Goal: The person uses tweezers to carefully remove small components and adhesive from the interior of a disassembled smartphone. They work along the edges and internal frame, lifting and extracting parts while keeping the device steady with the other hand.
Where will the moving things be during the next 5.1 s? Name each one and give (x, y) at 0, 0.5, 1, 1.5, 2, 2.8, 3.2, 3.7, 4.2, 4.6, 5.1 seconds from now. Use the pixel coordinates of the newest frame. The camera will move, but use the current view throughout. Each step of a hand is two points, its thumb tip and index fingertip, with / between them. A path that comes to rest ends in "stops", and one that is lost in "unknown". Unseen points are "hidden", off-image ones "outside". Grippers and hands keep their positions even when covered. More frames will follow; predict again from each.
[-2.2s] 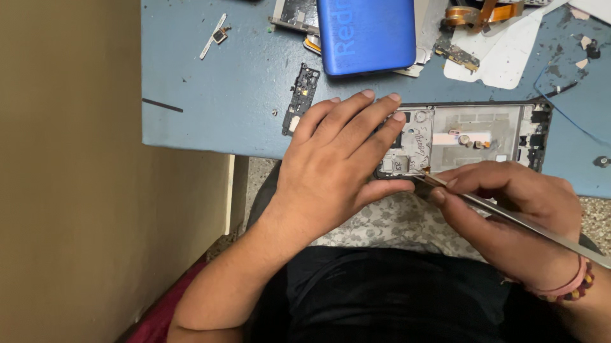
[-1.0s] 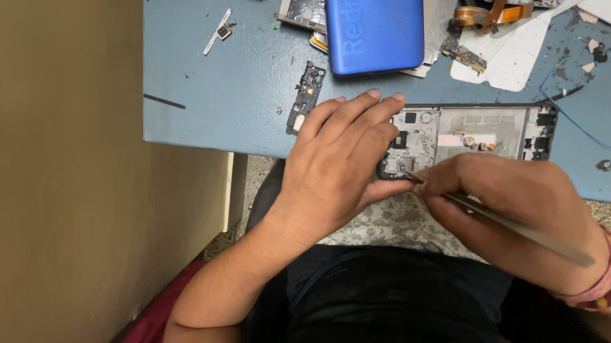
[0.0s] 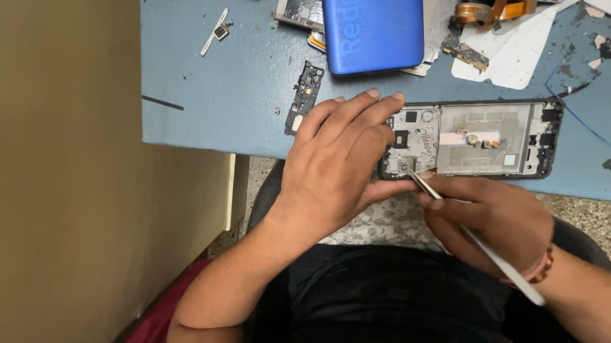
metal tweezers: (474, 236) (540, 246) (534, 250) (517, 243) (573, 283) (554, 251) (547, 238) (524, 241) (496, 237) (487, 234) (447, 206)
left hand: (412, 187)/(385, 140) (416, 191)/(385, 138) (421, 190)/(390, 129) (420, 191)/(393, 126) (418, 189)/(394, 119) (420, 191)/(398, 124) stops
right hand: (429, 209)/(430, 199) (487, 208)/(520, 192) (479, 213)/(508, 201) (469, 210)/(494, 205) (532, 277)/(541, 267) (551, 276)/(567, 267) (499, 225)/(528, 220) (474, 223)/(503, 227) (454, 221)/(481, 231) (452, 217)/(469, 228) (428, 214)/(429, 219)

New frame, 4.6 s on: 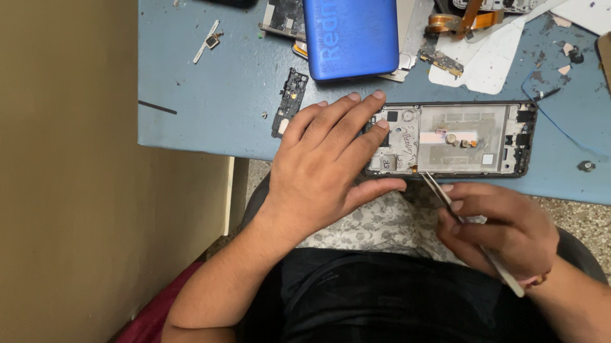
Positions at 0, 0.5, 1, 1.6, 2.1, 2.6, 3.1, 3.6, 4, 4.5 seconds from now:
metal tweezers: (472, 232) (435, 206) (430, 212) (498, 254) (481, 184) (480, 182) (481, 183) stops
right hand: (438, 215)/(454, 225) (418, 214)/(418, 219) (415, 211)/(411, 217) (467, 222)/(475, 229) (436, 185)/(440, 166) (439, 182)/(439, 167) (434, 174)/(442, 165) (434, 177)/(439, 166) (431, 175)/(438, 164) (429, 173)/(437, 163)

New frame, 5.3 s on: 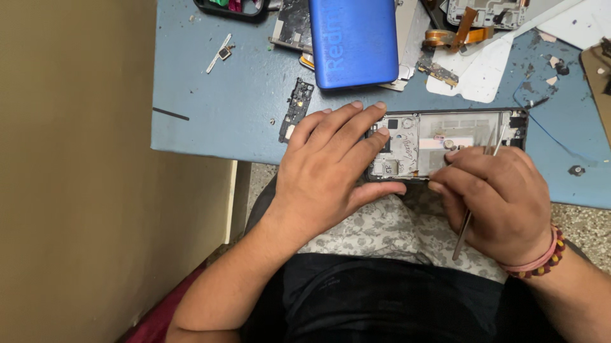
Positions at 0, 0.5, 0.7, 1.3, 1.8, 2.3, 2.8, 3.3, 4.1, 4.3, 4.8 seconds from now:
metal tweezers: (478, 191) (482, 191) (483, 186) (484, 188) (482, 188) (489, 188) (537, 157) (530, 155) (538, 200) (529, 177) (527, 198)
thin side-button flex strip: (417, 178) (418, 179) (417, 178) (418, 179) (414, 178) (414, 179) (457, 146) stops
right hand: (435, 180)/(441, 171) (435, 178)/(441, 172) (436, 175)/(440, 168) (439, 178)/(443, 174) (432, 177)/(437, 172) (425, 181)/(435, 171) (487, 150)/(491, 139) (480, 158)/(487, 145) (504, 193)/(523, 175) (496, 185)/(522, 160) (479, 197)/(508, 177)

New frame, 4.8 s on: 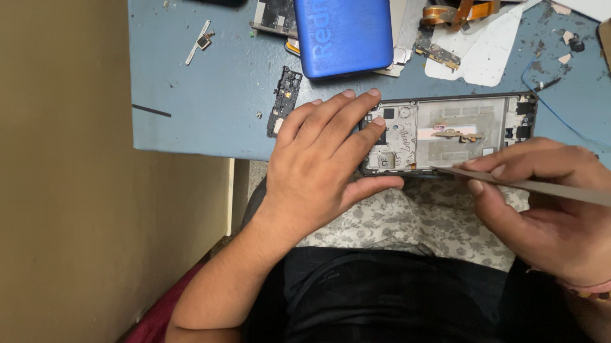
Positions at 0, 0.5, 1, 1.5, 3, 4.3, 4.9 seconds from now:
metal tweezers: (530, 186) (527, 190) (536, 193) (523, 212) (534, 187) (530, 196) (508, 222)
right hand: (479, 186)/(510, 164) (480, 187)/(510, 168) (491, 188)/(516, 175) (485, 203)/(499, 194) (494, 187)/(496, 179) (470, 207)/(481, 195) (466, 215)/(478, 203)

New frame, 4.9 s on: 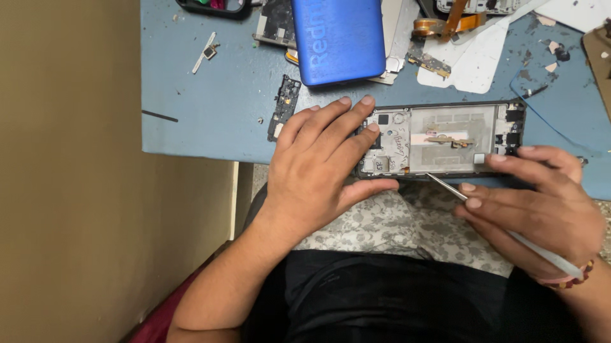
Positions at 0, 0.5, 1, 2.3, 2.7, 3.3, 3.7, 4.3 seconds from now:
metal tweezers: (503, 226) (496, 224) (496, 222) (497, 223) (497, 223) (497, 223) (494, 222) (518, 217)
right hand: (463, 219)/(474, 207) (461, 220)/(466, 208) (456, 218)/(465, 206) (454, 215)/(466, 205) (455, 215)/(464, 206) (454, 212)/(464, 206) (455, 213)/(462, 206) (469, 206)/(479, 202)

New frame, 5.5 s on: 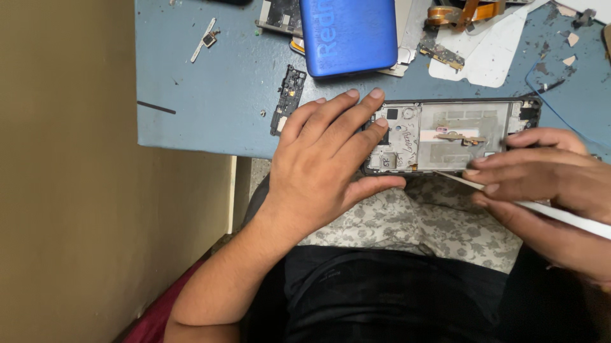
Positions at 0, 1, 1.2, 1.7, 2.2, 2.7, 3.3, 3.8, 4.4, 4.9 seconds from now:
metal tweezers: (533, 205) (498, 219) (492, 222) (482, 217) (478, 217) (526, 217) (477, 219) (498, 226) (534, 213) (530, 199)
right hand: (485, 205)/(488, 199) (479, 220)/(473, 217) (478, 220)/(471, 217) (473, 212)/(469, 214) (470, 211)/(461, 214) (478, 217)/(488, 206) (463, 212)/(455, 213) (462, 213)/(476, 207) (486, 213)/(497, 202) (484, 196)/(510, 171)

